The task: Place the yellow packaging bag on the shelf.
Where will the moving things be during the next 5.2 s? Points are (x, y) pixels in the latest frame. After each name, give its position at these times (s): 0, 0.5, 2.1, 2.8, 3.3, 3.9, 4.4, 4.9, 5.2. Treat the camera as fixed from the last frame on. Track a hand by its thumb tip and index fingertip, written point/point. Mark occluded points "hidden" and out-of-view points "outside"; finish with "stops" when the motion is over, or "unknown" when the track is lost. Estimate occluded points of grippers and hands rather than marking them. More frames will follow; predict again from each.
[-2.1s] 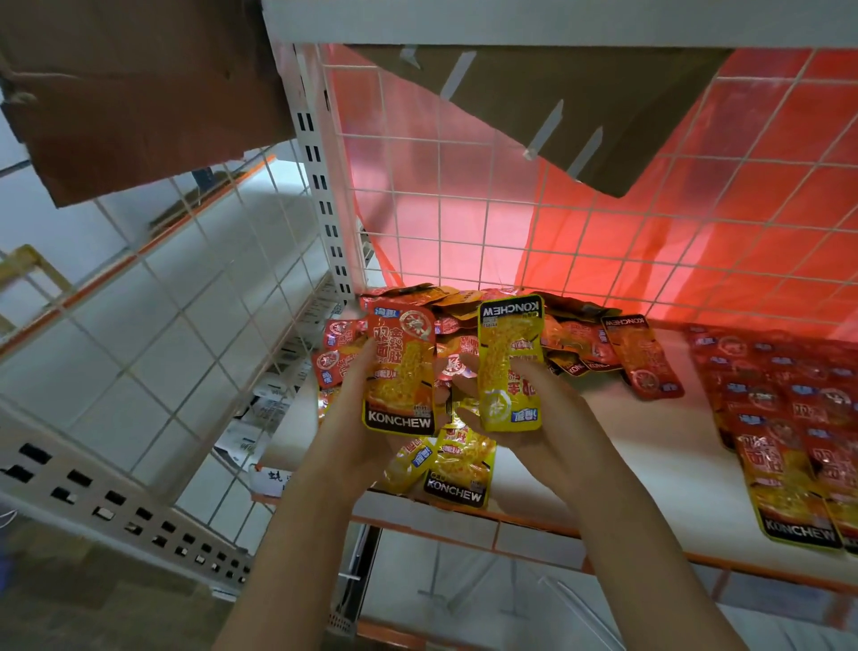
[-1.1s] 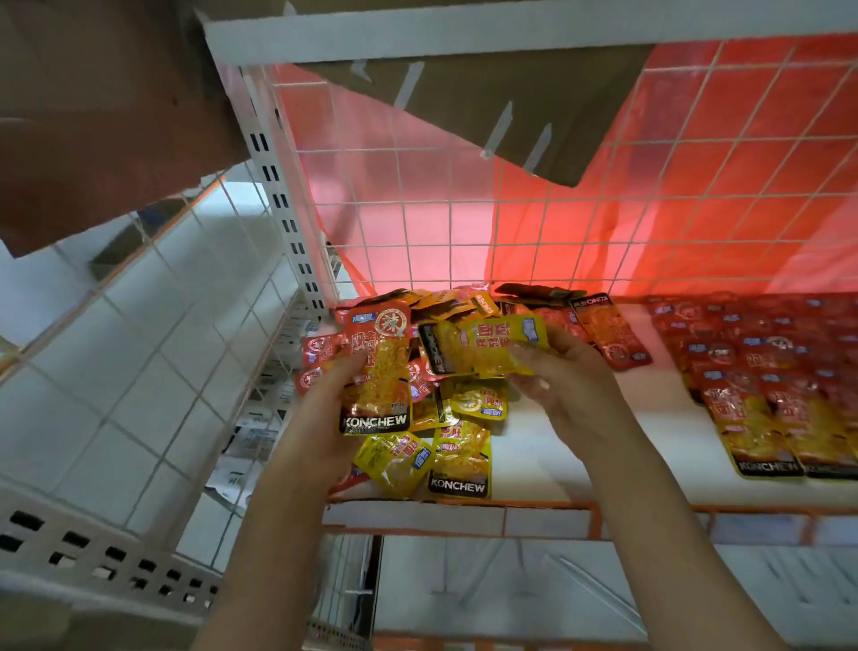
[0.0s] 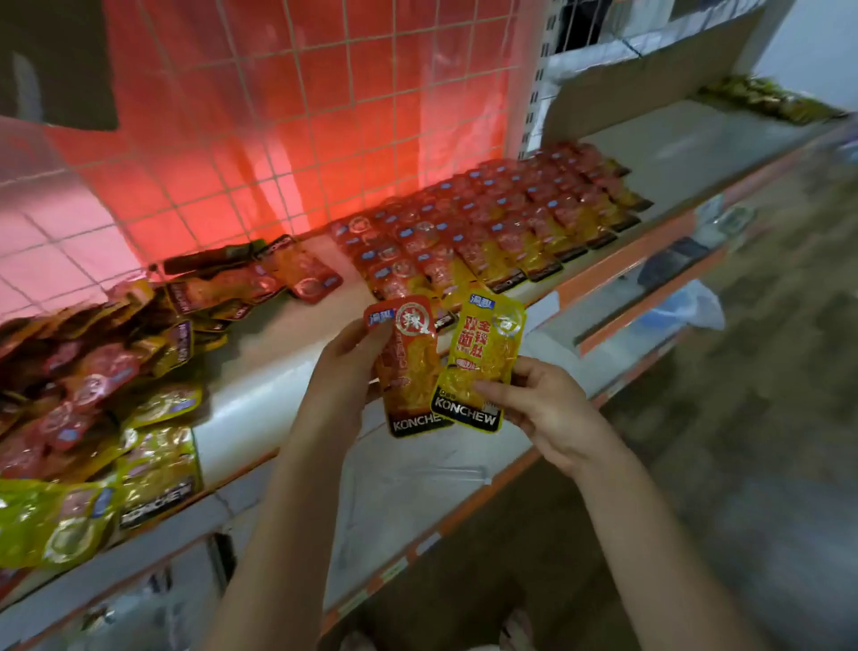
red KONCHEW snack packet: (408, 366) (619, 320) (579, 180) stops
yellow KONCHEW snack packet: (479, 357) (727, 304) (648, 154) (680, 149) (746, 115) (739, 102) stops
left hand: (390, 321)/(399, 317) (634, 265)/(637, 264) (593, 144)/(582, 147) (656, 139)/(645, 135) (717, 117)/(705, 122) (723, 103)/(710, 108) (732, 99)/(719, 102) (741, 101)/(718, 102) (745, 107)/(720, 98)
right hand: (472, 390)/(466, 370) (712, 326)/(716, 323) (662, 158)/(668, 154) (700, 148)/(692, 155) (760, 115)/(756, 122) (748, 98)/(759, 98) (754, 94)/(747, 97) (772, 105)/(779, 94) (774, 112)/(775, 95)

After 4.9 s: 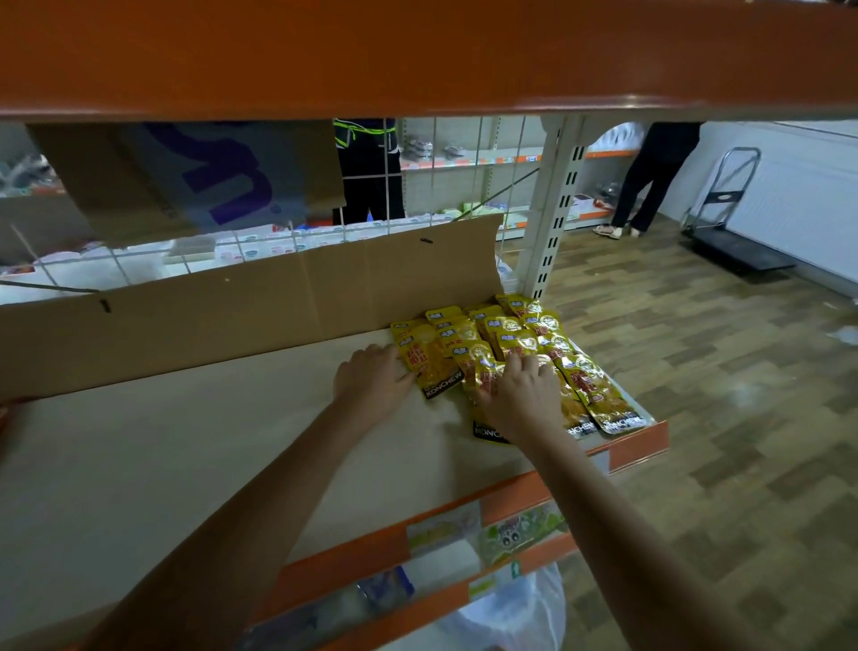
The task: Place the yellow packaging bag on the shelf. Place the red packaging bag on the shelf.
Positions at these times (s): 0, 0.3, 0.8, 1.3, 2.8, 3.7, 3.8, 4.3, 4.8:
left hand: (415, 366)/(395, 353) (437, 372)/(413, 344) (420, 363)/(398, 333) outside outside outside unknown
right hand: (471, 383)/(511, 358) (471, 398)/(499, 360) (439, 369)/(461, 339) outside outside outside outside unknown

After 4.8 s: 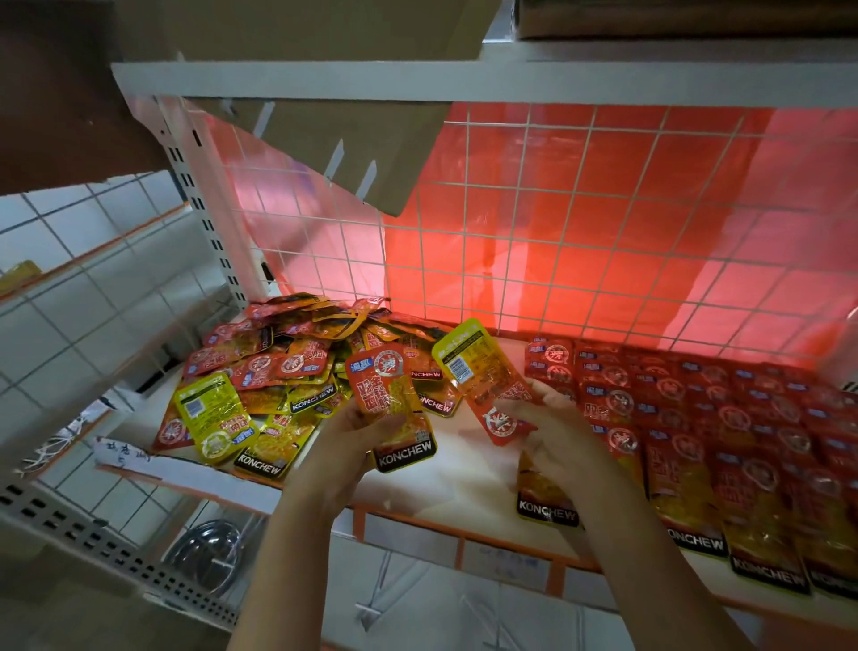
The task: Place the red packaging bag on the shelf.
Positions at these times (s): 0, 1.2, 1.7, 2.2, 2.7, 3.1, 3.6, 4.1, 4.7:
red KONCHEW snack packet: (390, 408) (385, 420) (391, 421) (427, 410) (609, 505) outside outside outside outside
red KONCHEW snack packet: (485, 383) (458, 416) (467, 423) (498, 432) (708, 545) outside outside outside outside
left hand: (403, 421)/(404, 393) (387, 417)/(397, 405) (390, 416)/(399, 398) (425, 370)/(434, 377) (597, 454)/(600, 456) outside outside outside outside
right hand: (489, 409)/(490, 382) (475, 398)/(460, 379) (450, 395)/(441, 403) (479, 446)/(480, 414) (693, 566)/(684, 549) outside outside outside outside

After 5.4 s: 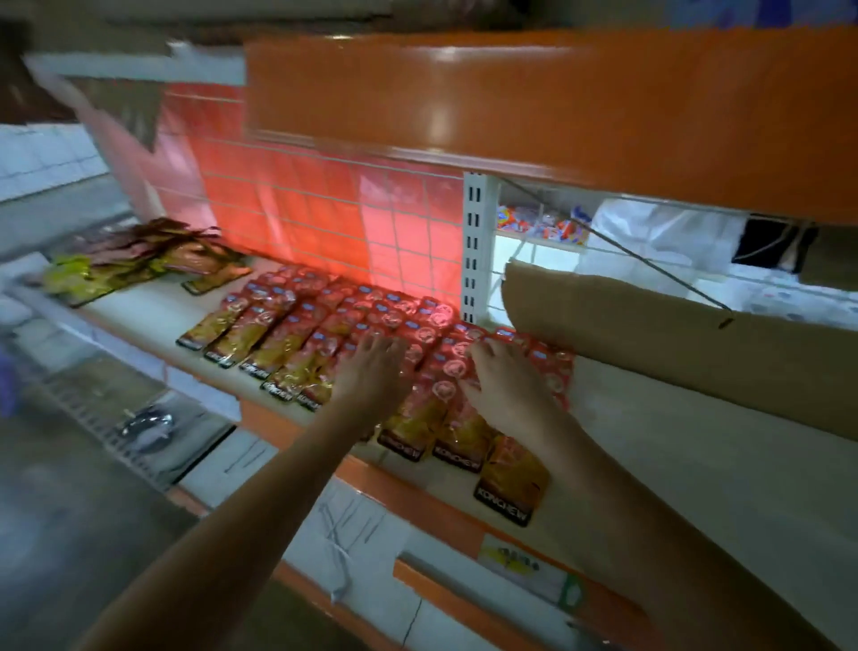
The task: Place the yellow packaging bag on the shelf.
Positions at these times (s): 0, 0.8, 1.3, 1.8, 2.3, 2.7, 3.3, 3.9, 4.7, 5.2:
yellow KONCHEW snack packet: hidden hidden hidden hidden (191, 272) (187, 283) (127, 255) (156, 285) (278, 555) outside
yellow KONCHEW snack packet: hidden hidden hidden (221, 273) (205, 282) (190, 287) (168, 280) (174, 302) outside outside
left hand: (418, 368)/(404, 338) (94, 345)/(91, 333) (176, 255)/(169, 257) (202, 261)/(196, 256) (189, 267)/(184, 262) (198, 265)/(195, 263) (133, 224)/(143, 230) (175, 251)/(177, 262) (331, 505)/(319, 528) outside
right hand: (455, 371)/(467, 345) (146, 329)/(162, 309) (213, 276)/(239, 268) (196, 281)/(244, 260) (192, 296)/(221, 274) (187, 282)/(213, 272) (163, 269)/(171, 264) (160, 301)/(182, 298) outside outside

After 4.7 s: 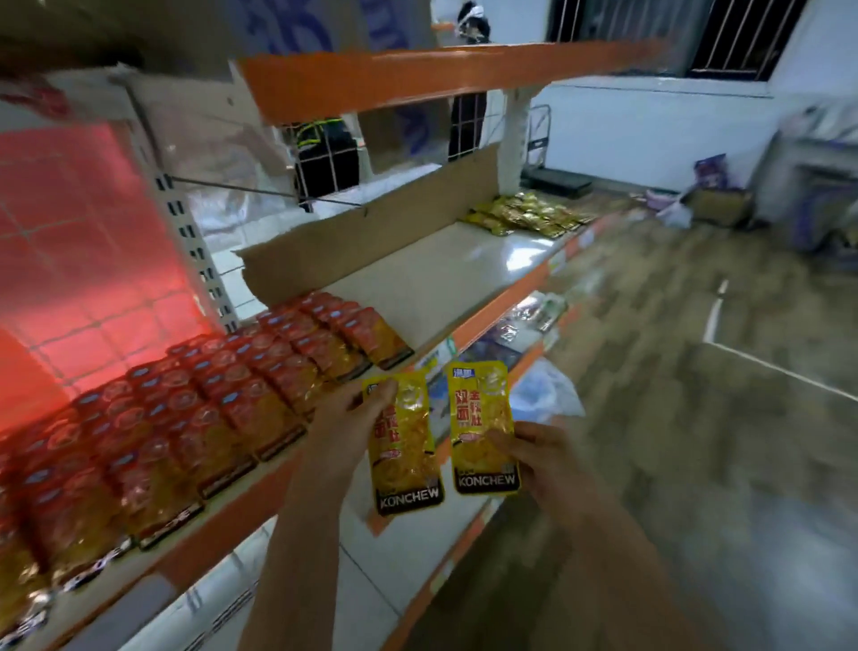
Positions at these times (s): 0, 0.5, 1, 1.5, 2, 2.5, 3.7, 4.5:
yellow KONCHEW snack packet: (401, 442) (536, 305) (561, 250) (535, 230) (505, 224) (495, 217) (500, 215) hidden
yellow KONCHEW snack packet: (481, 427) (591, 312) (603, 248) (566, 219) (525, 229) (512, 230) (512, 232) hidden
left hand: (393, 377)/(402, 393) (536, 264)/(541, 273) (556, 221)/(557, 230) (511, 217)/(518, 218) (490, 211)/(488, 212) (482, 217)/(484, 215) (479, 241)/(459, 241) (500, 530)/(479, 582)
right hand: (485, 438)/(473, 437) (595, 319)/(590, 319) (608, 252)/(599, 253) (576, 221)/(573, 221) (538, 221)/(525, 217) (520, 219)/(524, 220) (489, 235)/(469, 227) (488, 490)/(441, 504)

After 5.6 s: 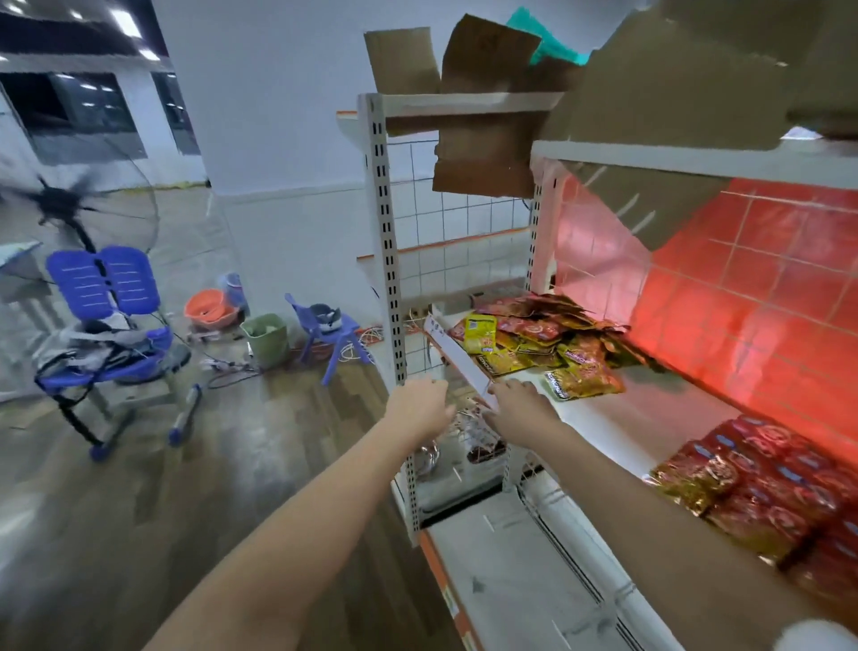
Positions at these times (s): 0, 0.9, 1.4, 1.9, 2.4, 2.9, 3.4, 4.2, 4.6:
yellow KONCHEW snack packet: (479, 334) (479, 334) (479, 334) (495, 333) (479, 303) (472, 297) (463, 307) (484, 323) (505, 331)
yellow KONCHEW snack packet: (585, 383) (585, 383) (581, 391) (571, 385) (543, 331) (518, 323) (516, 321) (538, 336) (550, 358)
left hand: (455, 401)/(439, 392) (480, 327)/(459, 321) (488, 333)/(468, 324) (502, 343)/(492, 325) (479, 303)/(477, 296) (467, 290)/(467, 288) (469, 286)/(485, 298) (496, 304)/(504, 311) (524, 313)/(530, 317)
right hand: (482, 409)/(492, 393) (564, 376)/(617, 399) (562, 386)/(616, 401) (561, 388)/(577, 391) (535, 345)/(546, 329) (512, 335)/(517, 325) (511, 334)/(514, 321) (532, 349)/(537, 344) (539, 373)/(545, 369)

